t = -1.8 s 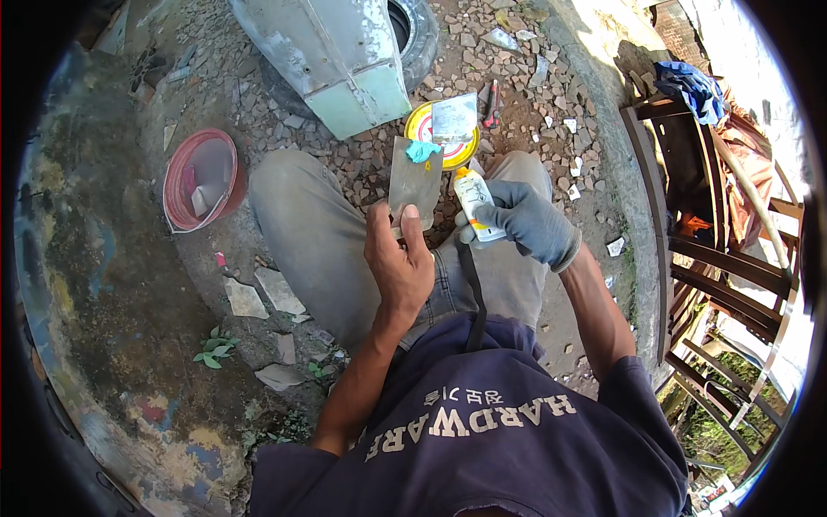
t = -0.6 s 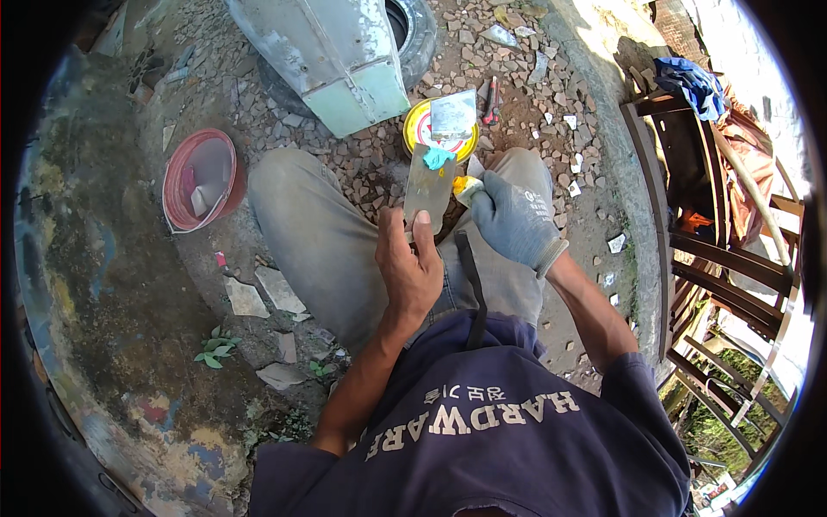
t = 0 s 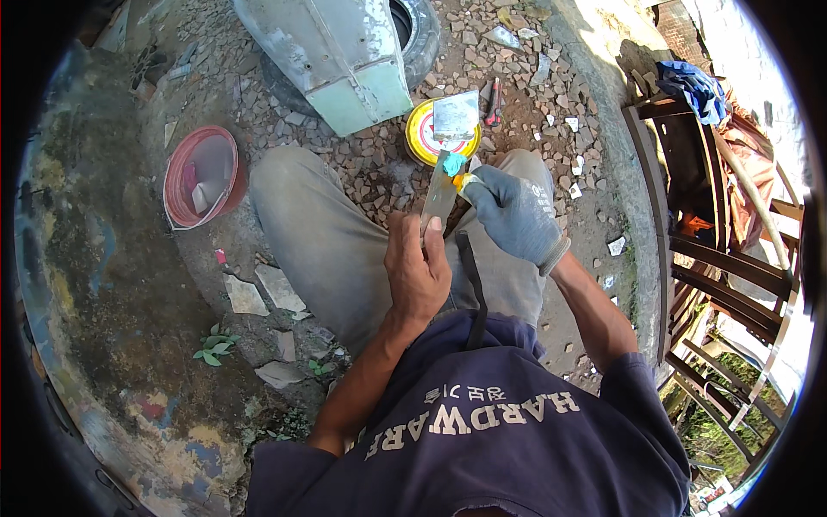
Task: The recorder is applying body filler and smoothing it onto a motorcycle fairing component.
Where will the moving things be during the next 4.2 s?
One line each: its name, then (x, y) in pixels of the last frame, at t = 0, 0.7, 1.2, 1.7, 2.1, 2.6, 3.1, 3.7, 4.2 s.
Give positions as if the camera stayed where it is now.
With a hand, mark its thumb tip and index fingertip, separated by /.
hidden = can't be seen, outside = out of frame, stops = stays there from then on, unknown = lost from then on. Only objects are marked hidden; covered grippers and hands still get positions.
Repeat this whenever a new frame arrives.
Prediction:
large metal putty scraper: (441, 193) (453, 197) (448, 194) (449, 193) (453, 195) (457, 195) (450, 190) (455, 192) (412, 184)
white and yellow hardener tube: (467, 186) (470, 188) (467, 190) (468, 189) (472, 187) (475, 186) (479, 190) (488, 193) (488, 209)
left hand: (438, 223)/(428, 224) (448, 228)/(442, 226) (444, 228)/(438, 224) (447, 229)/(440, 226) (448, 229)/(442, 225) (454, 230)/(447, 222) (446, 225)/(436, 225) (444, 225)/(436, 225) (405, 205)/(397, 201)
right hand: (473, 189)/(478, 196) (480, 188)/(481, 196) (480, 200)/(480, 185) (480, 211)/(481, 188) (483, 198)/(480, 185) (488, 194)/(490, 197) (487, 196)/(484, 198) (487, 199)/(481, 197) (485, 192)/(471, 195)

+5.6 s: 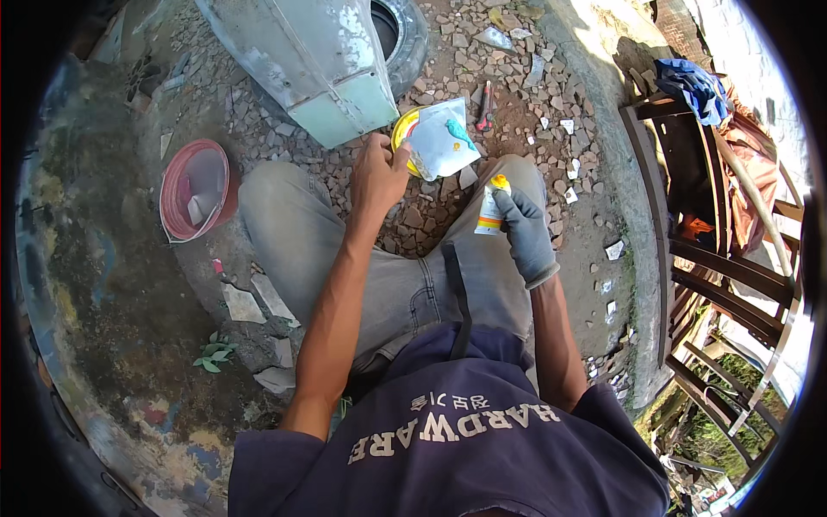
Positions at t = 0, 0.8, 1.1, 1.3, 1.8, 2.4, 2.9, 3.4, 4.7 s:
white and yellow hardener tube: (492, 206) (480, 196) (479, 192) (491, 190) (476, 188) (456, 185) (458, 190) (458, 196) (477, 200)
left hand: (408, 144)/(386, 140) (385, 171)/(378, 169) (384, 188)/(367, 171) (376, 172)/(368, 164) (395, 178)/(388, 173) (457, 206)/(459, 204) (457, 204)/(454, 204) (453, 199)/(450, 196) (465, 190)/(463, 187)
right hand: (503, 194)/(490, 195) (488, 187)/(477, 183) (486, 185)/(476, 180) (498, 183)/(486, 182) (485, 176)/(474, 171) (454, 200)/(455, 198) (465, 193)/(463, 197) (464, 196)/(461, 201) (475, 181)/(468, 185)

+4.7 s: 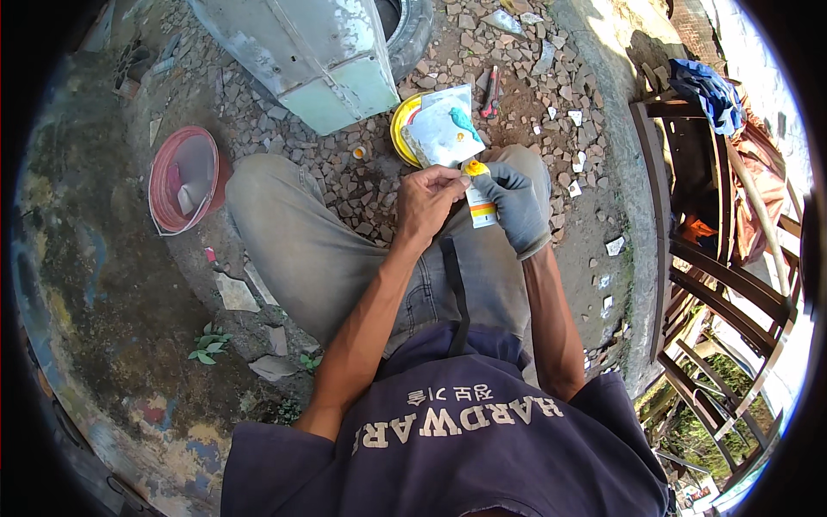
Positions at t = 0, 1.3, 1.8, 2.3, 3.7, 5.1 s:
large metal putty scraper: (445, 133) (447, 133) (447, 134) (451, 142) (460, 170) (274, 248)
white and yellow hardener tube: (479, 194) (488, 154) (492, 163) (498, 148) (490, 157) (428, 185)
left hand: (467, 182)/(465, 179) (443, 162)/(414, 112) (441, 154)/(413, 108) (446, 172)/(424, 159) (463, 204)/(445, 191) (225, 261)/(222, 253)
right hand: (479, 174)/(471, 178) (492, 151)/(500, 156) (494, 166)/(497, 165) (509, 155)/(507, 154) (510, 175)/(506, 157) (432, 170)/(420, 169)

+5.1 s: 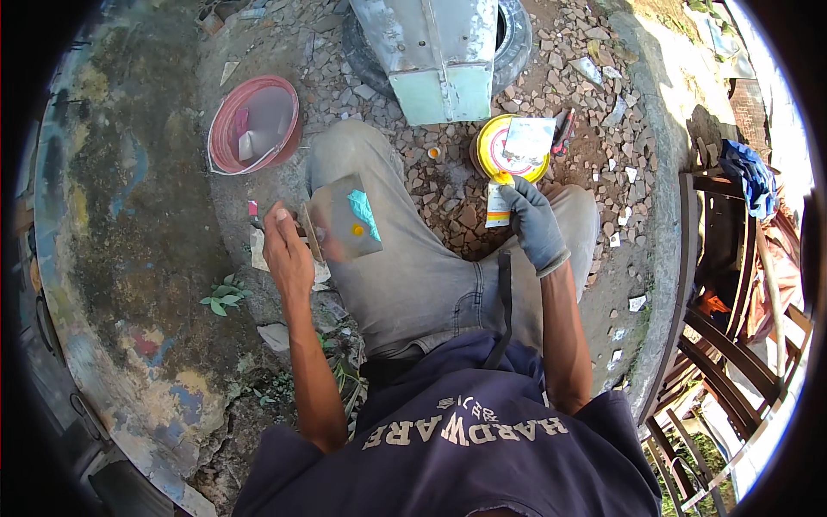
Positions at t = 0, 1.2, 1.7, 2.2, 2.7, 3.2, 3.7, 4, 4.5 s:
white and yellow hardener tube: (499, 200) (568, 244) (526, 221) (532, 246) (535, 249) stops
small white tube cap: (434, 153) hidden (500, 194) (514, 204) (506, 203) (518, 214) (514, 215) (508, 214) (511, 221)
left hand: (284, 214)/(279, 206) (441, 153)/(424, 156) (496, 181)/(502, 194) (513, 198)/(530, 190) (527, 212)/(517, 188) (512, 215)/(539, 203) (527, 217)/(539, 182) (528, 215)/(523, 188) (520, 219)/(542, 207)
right hand: (506, 187)/(495, 183) (580, 241)/(571, 230) (529, 234)/(530, 219) (528, 219)/(513, 221) (532, 228)/(520, 222) (535, 232)/(520, 228) stops

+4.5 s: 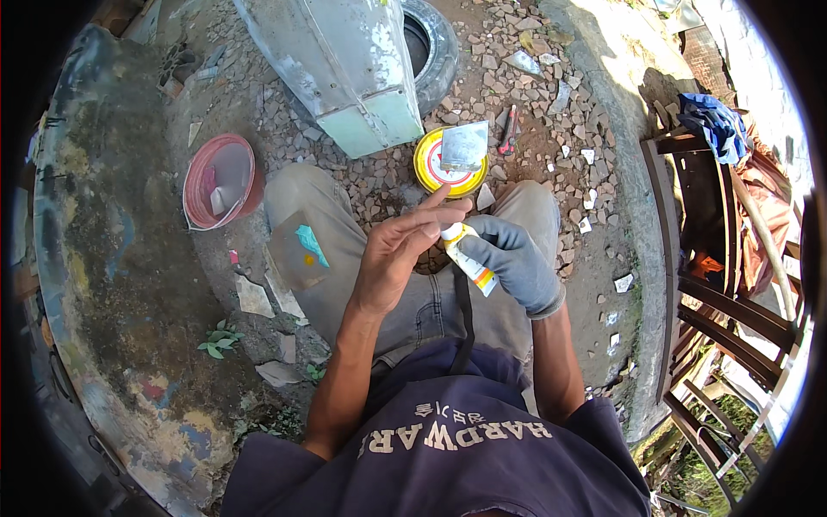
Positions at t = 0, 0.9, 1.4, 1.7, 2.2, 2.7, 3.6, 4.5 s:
large metal putty scraper: (298, 251) (298, 251) (298, 251) (298, 251) (298, 251) (288, 252) (400, 178) (405, 191)
white and yellow hardener tube: (469, 257) (468, 260) (484, 267) (495, 265) (514, 213) (527, 173) stops
small metal putty scraper: (464, 146) (464, 146) (464, 146) (464, 146) (464, 146) (460, 144) (455, 198) (453, 187)
small white tube cap: (450, 230) (448, 229) (465, 236) (478, 242) (514, 206) (549, 170) stops
left hand: (436, 228)/(460, 211) (452, 230)/(451, 202) (474, 248)/(466, 229) (476, 257)/(484, 225) (262, 263)/(248, 259) (280, 266)/(279, 250) (410, 206)/(401, 187) (416, 215)/(412, 213)
right hand: (464, 242)/(451, 240) (464, 244)/(453, 244) (479, 249)/(465, 245) (493, 249)/(476, 245) (522, 159)/(524, 148) (469, 162)/(489, 147) (483, 199)/(485, 180) (487, 189)/(488, 160)

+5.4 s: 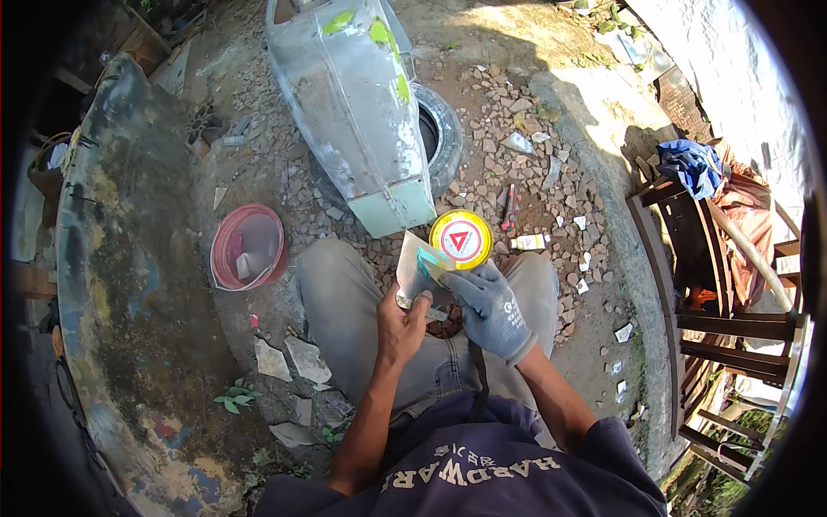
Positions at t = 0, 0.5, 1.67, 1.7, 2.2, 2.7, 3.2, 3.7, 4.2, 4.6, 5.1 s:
large metal putty scraper: (419, 268) (398, 280) (411, 264) (410, 264) (400, 268) (407, 261) (405, 263) (401, 297) (408, 288) (418, 291) (417, 280)
small metal putty scraper: (442, 271) (397, 304) (430, 296) (430, 296) (432, 292) (412, 287) (396, 286) (377, 321) (440, 304) (433, 307) (467, 279)
left hand: (428, 296)/(423, 285) (382, 277)/(391, 272) (418, 293)/(422, 293) (418, 294)/(422, 292) (401, 290)/(406, 285) (418, 291)/(422, 289) (413, 287)/(418, 291) (385, 288)/(394, 285) (389, 287)/(403, 282) (409, 283)/(421, 271) (402, 281)/(413, 282)
right hand: (470, 293)/(455, 274) (474, 288)/(448, 272) (462, 270)/(457, 260) (460, 268)/(455, 258) (480, 274)/(476, 250) (457, 283)/(448, 264) (449, 285)/(439, 267) (484, 295)/(449, 284) (510, 289)/(492, 277) (469, 276)/(454, 262) (500, 276)/(495, 252)

